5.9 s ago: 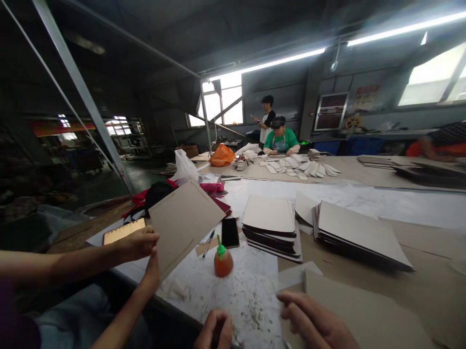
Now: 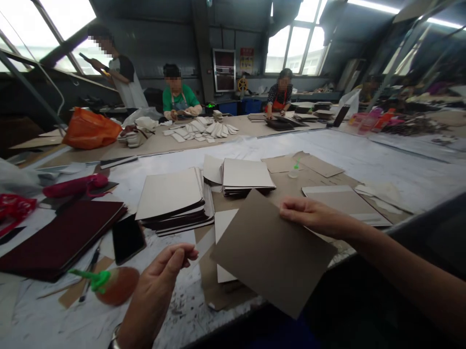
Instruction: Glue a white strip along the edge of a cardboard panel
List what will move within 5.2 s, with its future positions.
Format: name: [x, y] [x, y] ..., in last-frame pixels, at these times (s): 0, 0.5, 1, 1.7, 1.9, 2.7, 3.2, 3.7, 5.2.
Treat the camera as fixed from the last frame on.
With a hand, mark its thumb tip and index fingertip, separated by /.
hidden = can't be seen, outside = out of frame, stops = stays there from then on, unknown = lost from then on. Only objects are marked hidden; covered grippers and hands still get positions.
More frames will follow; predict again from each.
brown cardboard panel: [271, 252] [263, 269] [257, 255] [253, 243] stops
right hand: [279, 214]/[287, 222] [260, 236]/[269, 239] [305, 216]/[302, 222] [290, 242]/[298, 250] [290, 243]/[298, 252] [288, 244]/[296, 254] [289, 245]/[295, 253] [288, 245]/[296, 255] [289, 245]/[296, 251]

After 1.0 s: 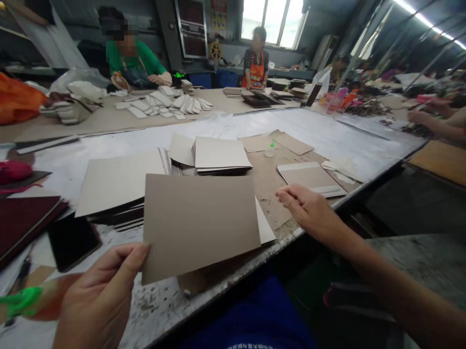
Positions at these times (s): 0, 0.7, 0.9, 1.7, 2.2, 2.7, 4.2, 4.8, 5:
brown cardboard panel: [232, 236] [229, 223] [229, 224] [227, 224] [226, 226] [230, 225] stops
right hand: [279, 192]/[276, 198] [265, 218]/[272, 225] [265, 219]/[272, 226] stops

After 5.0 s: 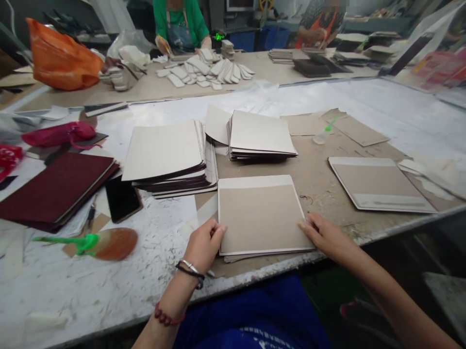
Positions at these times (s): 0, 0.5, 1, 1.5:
left hand: [224, 227]/[219, 237] [224, 228]/[218, 239] [218, 231]/[243, 222] [268, 235]/[267, 220]

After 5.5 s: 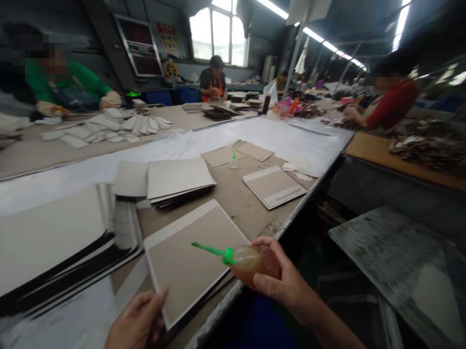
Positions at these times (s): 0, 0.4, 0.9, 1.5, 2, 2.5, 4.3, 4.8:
brown cardboard panel: hidden [180, 268] [175, 270] [179, 269] [182, 265] [186, 266] [155, 250] [155, 250]
white backing board: hidden [163, 235] [157, 238] [161, 235] [164, 233] [168, 230] [111, 239] [111, 239]
amber glue bottle with green nozzle: [253, 266] [247, 309] [243, 315] [238, 325] [240, 324] [271, 281] hidden [235, 198]
right hand: [259, 280]/[257, 249] [243, 325]/[244, 282] [239, 333]/[238, 294] [235, 340]/[233, 301] [239, 337]/[235, 301] [266, 287]/[270, 264] unknown

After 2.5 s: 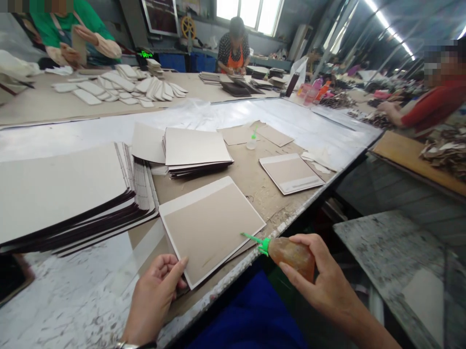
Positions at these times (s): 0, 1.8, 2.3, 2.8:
brown cardboard panel: [211, 231] [184, 212] stops
white backing board: [196, 195] [147, 192] stops
amber glue bottle with green nozzle: [290, 258] hidden [252, 178] [252, 178]
left hand: [190, 256]/[180, 266] [29, 291]/[30, 304] outside [22, 197]/[27, 203]

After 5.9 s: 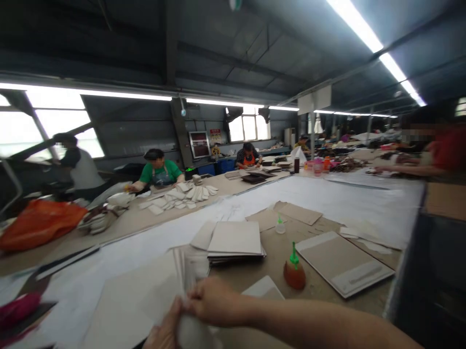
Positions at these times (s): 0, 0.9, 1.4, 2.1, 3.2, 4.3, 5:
white strip: [197, 328] outside outside outside outside outside outside
left hand: [192, 294]/[191, 289] [144, 348]/[145, 341] outside outside outside outside outside
right hand: [186, 311]/[195, 319] outside outside outside outside stops

